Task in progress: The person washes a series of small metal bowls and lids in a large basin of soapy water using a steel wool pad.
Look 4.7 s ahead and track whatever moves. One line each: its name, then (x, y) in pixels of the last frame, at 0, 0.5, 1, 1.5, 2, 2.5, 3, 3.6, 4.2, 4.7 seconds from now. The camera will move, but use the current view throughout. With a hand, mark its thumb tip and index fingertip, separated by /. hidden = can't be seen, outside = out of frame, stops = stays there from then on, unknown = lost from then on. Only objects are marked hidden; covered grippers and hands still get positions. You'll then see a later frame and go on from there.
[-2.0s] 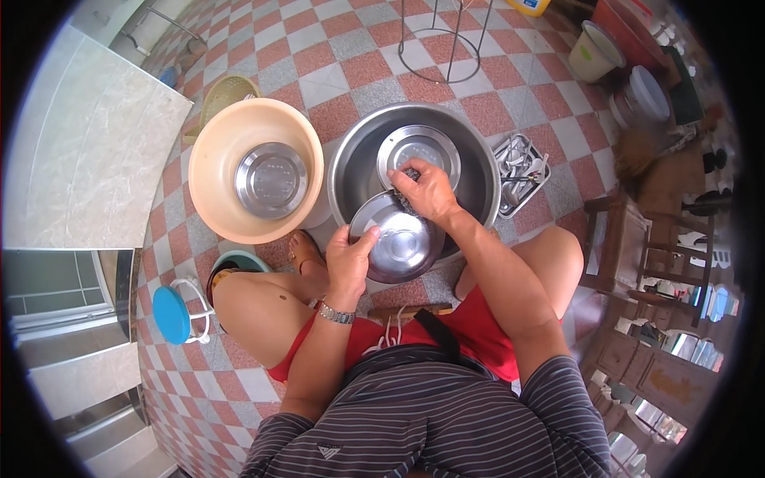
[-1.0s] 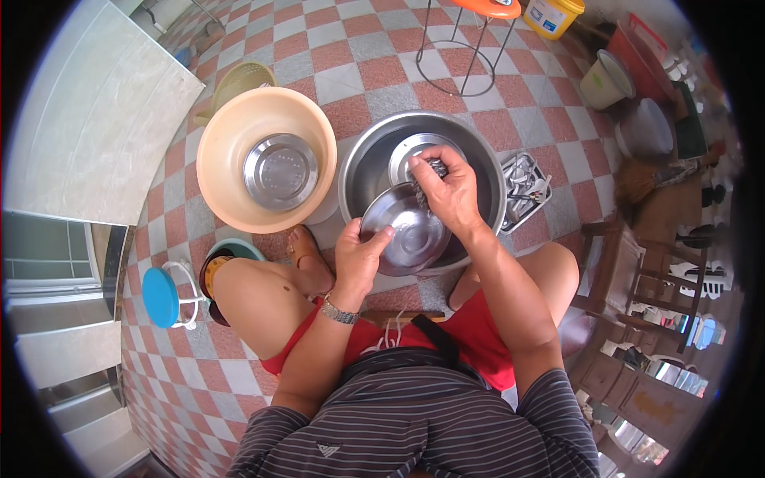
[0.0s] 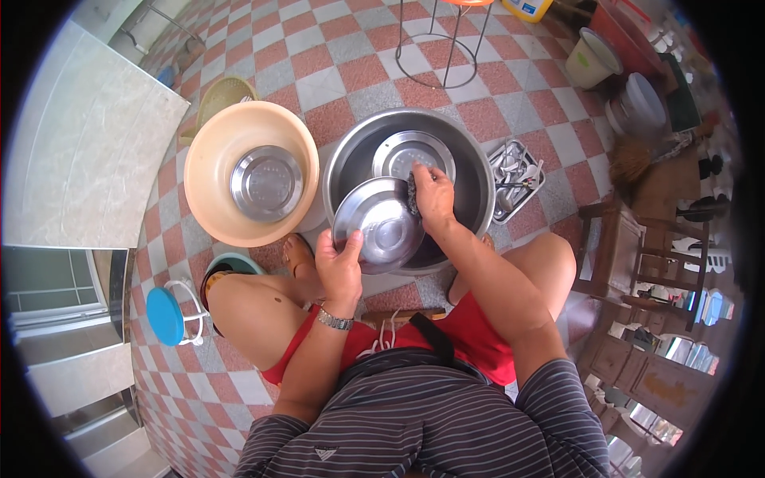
small shallow steel bowl: (379, 225) (389, 230) (391, 238) (367, 223) (373, 208) (378, 232) (379, 237) (409, 245) (388, 238) (368, 222)
steel wool pad: (415, 194) (398, 177) (393, 173) (412, 197) (418, 160) (389, 188) (398, 183) (358, 212) (386, 194) (410, 187)
left hand: (358, 233)/(350, 228) (375, 236)/(364, 226) (380, 238)/(369, 229) (340, 223)/(332, 220) (358, 227)/(345, 220) (347, 224)/(352, 223) (317, 221)/(341, 232) (363, 227)/(375, 229) (343, 221)/(359, 233) (311, 224)/(328, 232)
right hand: (414, 165)/(414, 172) (382, 172)/(389, 170) (372, 173)/(387, 163) (415, 164)/(409, 177) (401, 145)/(409, 148) (367, 186)/(382, 178) (380, 173)/(391, 174) (338, 213)/(344, 206) (376, 186)/(389, 178) (395, 177)/(398, 177)

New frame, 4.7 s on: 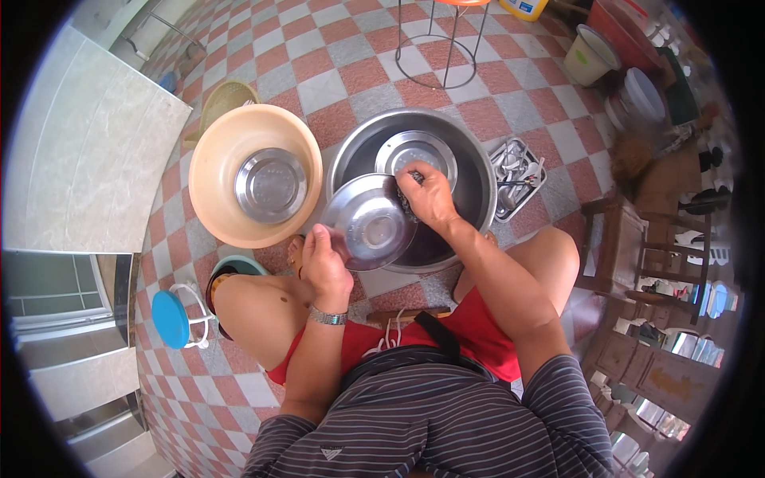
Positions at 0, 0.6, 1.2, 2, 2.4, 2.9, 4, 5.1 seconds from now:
small shallow steel bowl: (371, 222) (375, 204) (384, 232) (346, 198) (384, 224) (374, 217) (337, 206) (354, 217)
steel wool pad: (411, 186) (423, 167) (379, 203) (411, 188) (352, 231) (345, 234) (417, 255) (375, 209)
left hand: (314, 225)/(331, 233) (317, 217)/(338, 207) (336, 225)/(355, 233) (292, 222)/(311, 203) (327, 230)/(344, 221) (314, 230)/(333, 226) (281, 229)/(291, 211) (321, 222)/(334, 208)
right hand: (396, 177)/(399, 177) (409, 154)/(413, 159) (366, 206)/(379, 195) (398, 175)/(400, 180) (340, 229)/(348, 214) (342, 253)/(344, 237) (390, 254)/(388, 248) (369, 199)/(378, 189)

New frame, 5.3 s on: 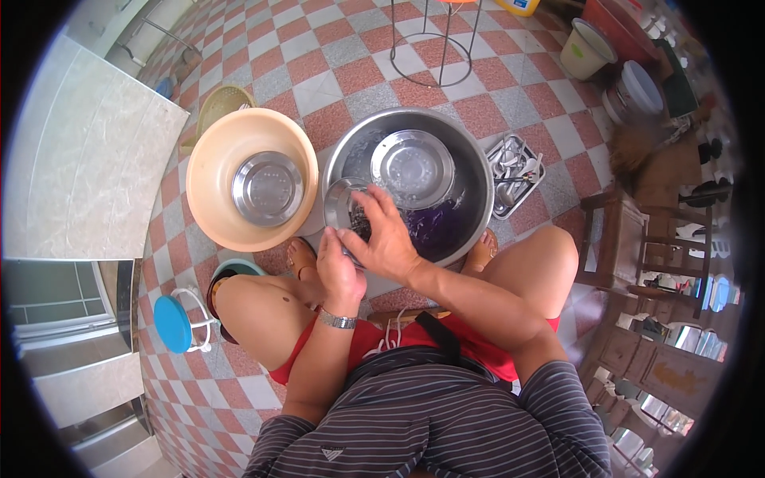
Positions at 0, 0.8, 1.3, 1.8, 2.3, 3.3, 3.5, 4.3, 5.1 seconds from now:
small shallow steel bowl: (353, 222) (379, 232) (368, 218) (354, 222) (379, 232) (347, 195) (355, 206) (362, 202) (393, 210)
steel wool pad: (362, 222) (369, 189) (347, 237) (365, 218) (384, 176) (397, 204) (366, 228) (424, 187) (421, 179)
left hand: (324, 229)/(338, 221) (331, 229)/(344, 217) (318, 226)/(339, 213) (309, 225)/(330, 209) (323, 224)/(345, 219) (312, 226)/(331, 205) (322, 227)/(344, 210) (311, 223)/(326, 210) (374, 231)/(370, 221)
right hand: (345, 233)/(356, 197) (356, 198)/(364, 170) (342, 244)/(350, 209) (357, 229)/(366, 199) (374, 180)/(380, 162) (386, 200)/(399, 192) (358, 237)/(366, 206) (418, 166)/(407, 166) (400, 178)/(394, 166)

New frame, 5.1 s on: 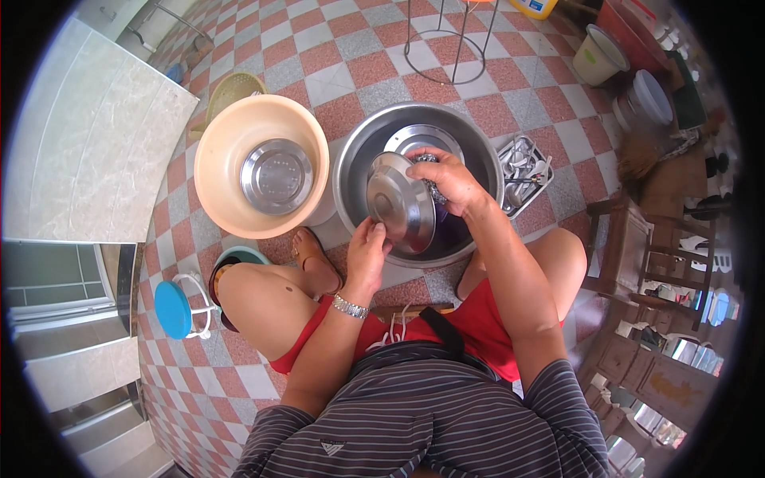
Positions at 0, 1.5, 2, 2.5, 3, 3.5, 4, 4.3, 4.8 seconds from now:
small shallow steel bowl: (400, 203) (346, 196) (361, 201) (398, 229) (399, 222) (392, 219) stops
steel wool pad: (430, 173) (402, 210) (408, 212) (394, 190) (406, 178) (391, 210) (394, 196) (394, 204) (391, 209)
left hand: (381, 224)/(377, 214) (335, 212)/(334, 198) (358, 220)/(355, 204) (389, 230)/(391, 216) (401, 246)/(404, 229) (396, 240)/(398, 224) stops
right hand: (410, 172)/(404, 159) (403, 219)/(399, 197) (411, 215)/(409, 205) (386, 201)/(401, 173) (401, 186)/(413, 164) (387, 218)/(395, 188) (388, 208)/(400, 180) (389, 213)/(399, 183) (386, 220)/(394, 187)

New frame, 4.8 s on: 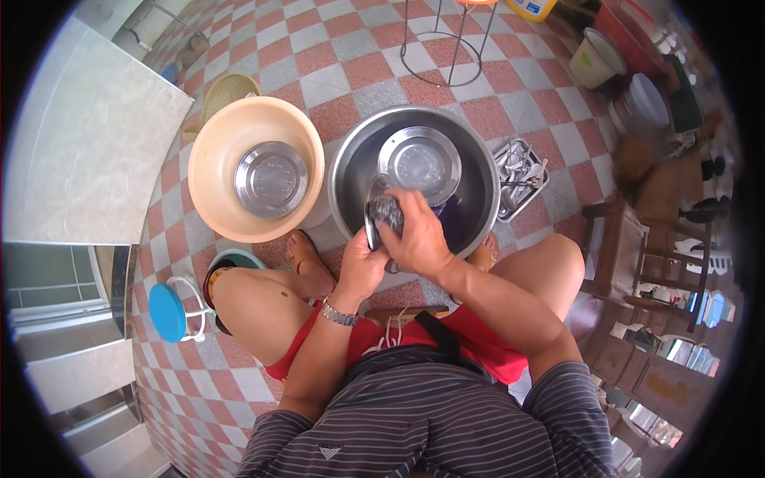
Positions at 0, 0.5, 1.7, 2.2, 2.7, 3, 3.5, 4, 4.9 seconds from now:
small shallow steel bowl: (384, 223) (383, 223) (384, 204) (374, 200) (386, 190) (384, 195) (384, 215) (372, 214) (382, 221)
steel wool pad: (387, 213) (394, 201) (426, 169) (429, 171) (444, 156) (435, 163) (399, 178) (397, 222) (404, 227)
left hand: (394, 242)/(397, 228) (392, 241)/(394, 227) (378, 234)/(381, 221) (347, 227)/(352, 206) (354, 218)/(351, 204) (357, 220)/(347, 208) (369, 224)/(351, 211) (364, 219)/(352, 208) (359, 216)/(358, 211)
right hand: (382, 223)/(391, 190) (384, 214)/(391, 187) (415, 168)/(428, 159) (431, 158)/(410, 162) (446, 146)/(431, 145) (422, 171)/(427, 143) (386, 194)/(395, 171) (398, 235)/(393, 215) (394, 234)/(409, 223)

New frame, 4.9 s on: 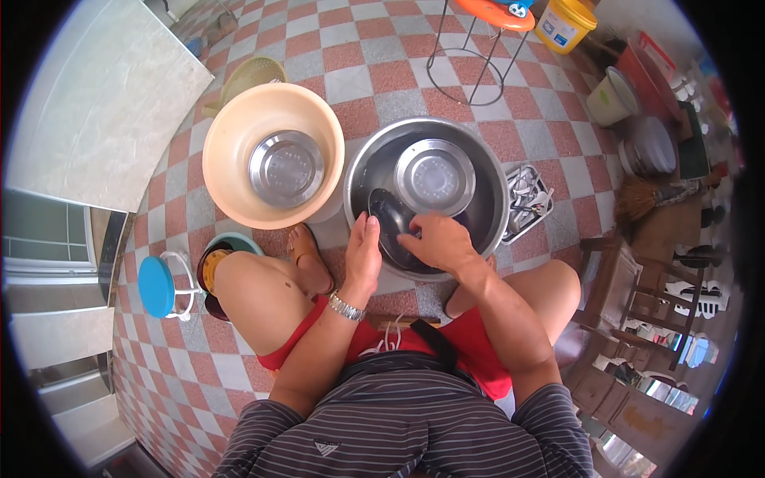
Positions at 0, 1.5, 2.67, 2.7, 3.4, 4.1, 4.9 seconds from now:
small shallow steel bowl: (393, 227) (417, 175) (273, 163) (277, 163) (286, 169) stops
steel wool pad: (414, 235) (451, 218) (414, 237) (414, 238) (411, 248) (450, 234) (483, 222)
left hand: (371, 218)/(369, 214) (356, 216)/(355, 209) (288, 189)/(290, 176) (288, 190)/(291, 177) (338, 189)/(334, 174) (425, 288)/(424, 277) (411, 291)/(413, 288)
right hand: (403, 241)/(418, 232) (442, 180)/(436, 190) (400, 206)/(398, 216) (400, 207)/(398, 216) (397, 223)/(399, 228) (412, 252)/(415, 242) (466, 192)/(479, 204)

